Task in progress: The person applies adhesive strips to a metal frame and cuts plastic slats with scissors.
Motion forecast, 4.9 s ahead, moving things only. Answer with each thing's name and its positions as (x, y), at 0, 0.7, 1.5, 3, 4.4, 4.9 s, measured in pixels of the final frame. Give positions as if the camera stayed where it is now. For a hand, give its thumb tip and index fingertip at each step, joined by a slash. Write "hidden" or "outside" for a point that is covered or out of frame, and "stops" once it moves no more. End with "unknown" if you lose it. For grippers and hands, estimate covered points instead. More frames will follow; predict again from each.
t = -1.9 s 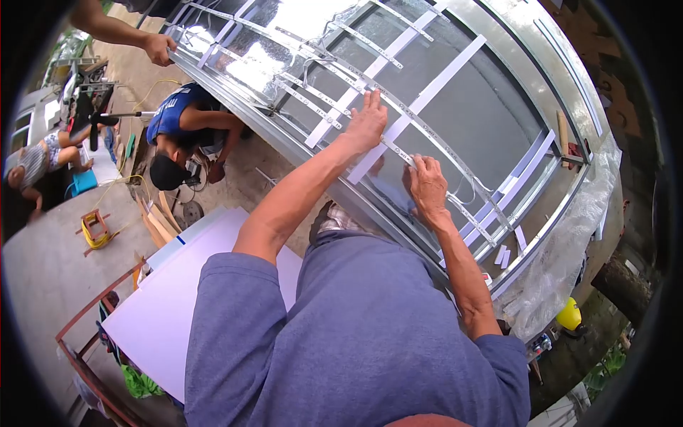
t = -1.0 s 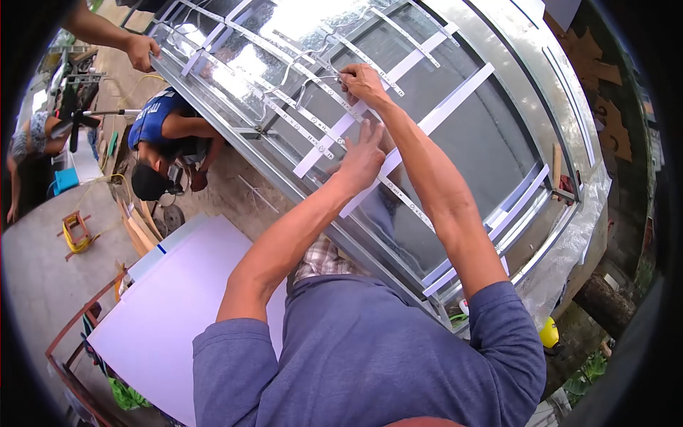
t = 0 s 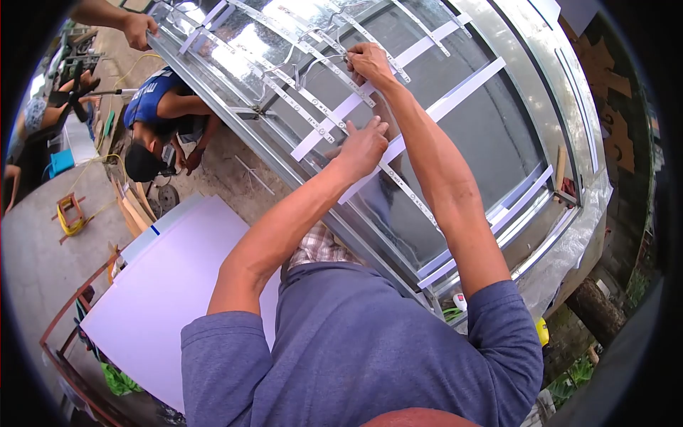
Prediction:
white LED strip with wire: (362, 94) (362, 97) (357, 93) (380, 112) (379, 110) (392, 125)
left hand: (384, 142)/(380, 148) (382, 145)/(378, 151) (371, 149)/(375, 151) (386, 135)/(391, 128) (390, 142)/(395, 133) (388, 145)/(392, 133)
right hand: (349, 55)/(344, 55) (350, 55)/(350, 28) (348, 58)/(352, 27) (318, 101)/(326, 98) stops

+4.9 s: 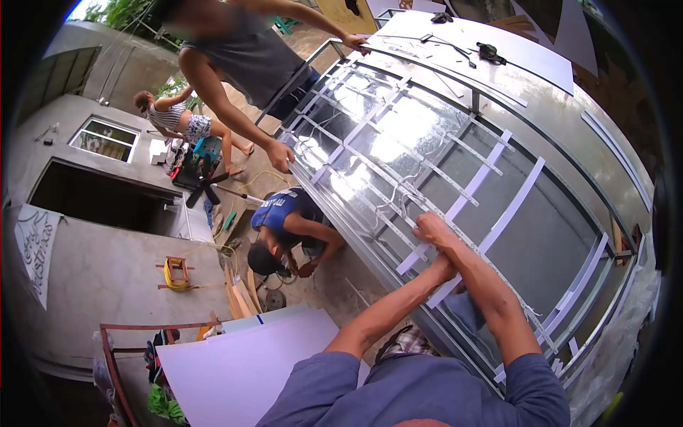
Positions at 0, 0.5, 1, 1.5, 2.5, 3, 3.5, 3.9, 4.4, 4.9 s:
white LED strip with wire: hidden (474, 288) (485, 299) (484, 301) (484, 300) (488, 304) (487, 303) (486, 302) (486, 301) (478, 303)
white LED strip with wire: (467, 242) (474, 248) (488, 262) (475, 247) (477, 248) stops
left hand: (465, 258)/(468, 248) (455, 268)/(458, 264) (454, 271)/(459, 266) (457, 268)/(458, 266) (453, 267)/(455, 264) (454, 269)/(458, 265) (454, 269)/(458, 268) (454, 270)/(458, 265) (455, 269)/(458, 267) (448, 267)/(452, 265)
right hand: (414, 232)/(421, 226) (499, 235)/(494, 229) (496, 360)/(487, 355) (494, 354)/(489, 345) (519, 342)/(523, 336) (516, 342)/(521, 334) (514, 342)/(519, 333) (515, 341)/(519, 333) (516, 341)/(519, 334) (511, 346)/(514, 338)

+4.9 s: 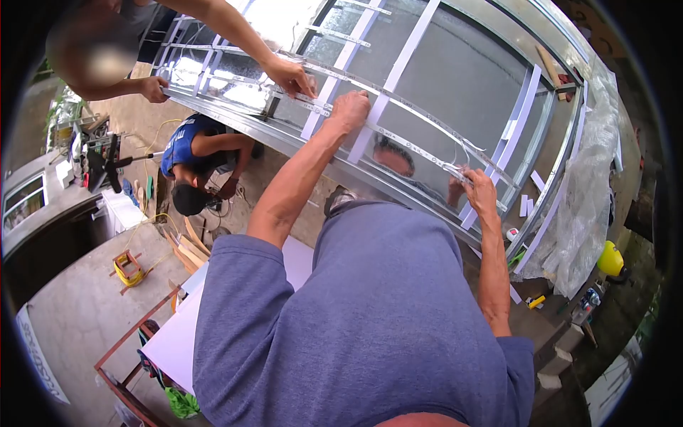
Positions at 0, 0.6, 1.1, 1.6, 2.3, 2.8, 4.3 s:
white LED strip with wire: (407, 144) (410, 148) (414, 152) (407, 147) (410, 149) (415, 144) (466, 176)
left hand: (358, 116)/(362, 113) (361, 122)/(364, 118) (360, 123)/(364, 116) (360, 123)/(363, 116) (361, 124)/(363, 117) (361, 119)/(364, 109) (382, 135)/(378, 126)
right hand: (465, 183)/(465, 174) (466, 188)/(465, 174) (462, 189)/(461, 181) (467, 184)/(464, 173) (477, 181)/(473, 172) (485, 211)/(487, 205) (566, 269)/(578, 266)

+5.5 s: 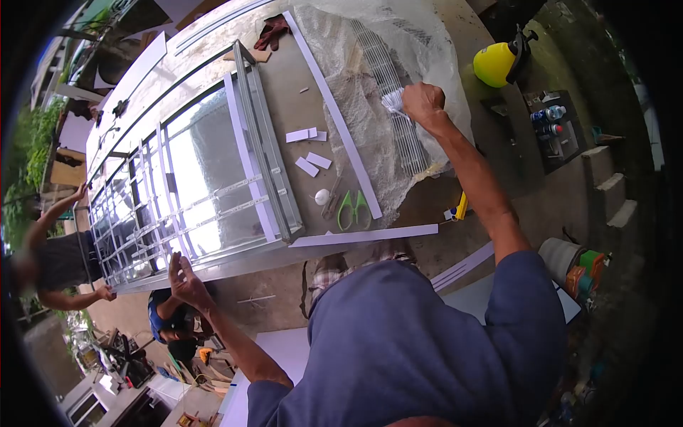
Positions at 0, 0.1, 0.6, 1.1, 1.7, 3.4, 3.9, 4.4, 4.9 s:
bundle of long strips with white wires: (395, 102) (394, 107) (390, 104) (383, 105) (360, 108) hidden (422, 157) (409, 143) (409, 143)
green-handled scissors: (353, 206) (353, 206) (353, 206) (353, 206) (353, 206) (353, 206) (353, 206) (352, 208) (378, 216)
bubble wrap sheet: (390, 96) (401, 76) (401, 76) (401, 76) (409, 94) (415, 129) stops
small clear plastic binding: hidden hidden hidden hidden (357, 17) hidden hidden (358, 53) hidden
left hand: (182, 259)/(176, 252) (227, 259)/(218, 252) (376, 211)/(366, 196) (406, 105)/(401, 118) (376, 163)/(382, 164) unknown
right hand: (404, 92)/(413, 87) (382, 79)/(396, 66) (376, 81)/(389, 49) (381, 68)/(372, 64) outside unknown

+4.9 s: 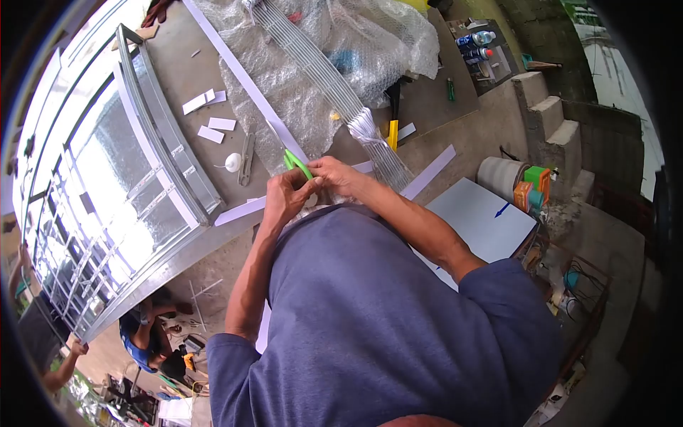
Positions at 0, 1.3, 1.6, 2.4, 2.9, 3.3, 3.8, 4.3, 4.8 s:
bundle of long strips with white wires: (326, 77) (326, 77) (326, 77) (326, 77) (326, 77) (326, 87) (324, 93) (313, 97) (315, 88)
green-handled scissors: (299, 167) (419, 183) (417, 178) (421, 155) (419, 108) stops
clear plastic wrapping band: hidden (379, 137) (384, 138) hidden hidden (373, 149) (373, 145) (404, 120) (427, 56)
left hand: (319, 181)/(313, 183) (377, 144)/(377, 133) (378, 140)/(376, 134) (347, 152)/(346, 157) (346, 154)/(340, 152) (378, 150)/(371, 159) (395, 153)/(381, 152) (375, 158)/(355, 161) (381, 155)/(358, 168)
right hand: (302, 169)/(298, 177) (428, 186)/(420, 197) (429, 181)/(420, 193) (430, 166)/(435, 161) (374, 162)/(391, 137) (371, 158)/(380, 142) (373, 152)/(351, 139) (417, 106)/(412, 111) (420, 66)/(422, 56)

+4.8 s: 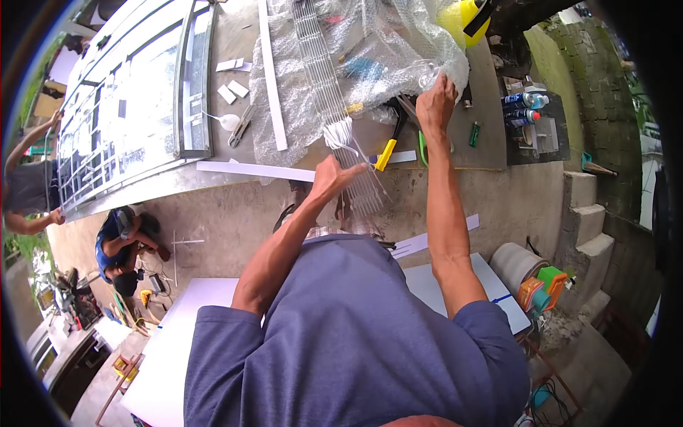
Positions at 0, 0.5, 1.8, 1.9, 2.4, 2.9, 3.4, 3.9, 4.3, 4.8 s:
bundle of long strips with white wires: (323, 83) (316, 62) (301, 11) (302, 12) (299, 14) (295, 11) (295, 12) (292, 11) (295, 14) (297, 19)
left hand: (362, 166)/(338, 173) (289, 33)/(285, 33) outside outside outside outside outside outside outside outside
right hand: (429, 85)/(435, 75) (331, 77)/(340, 65) outside outside outside outside outside outside outside outside

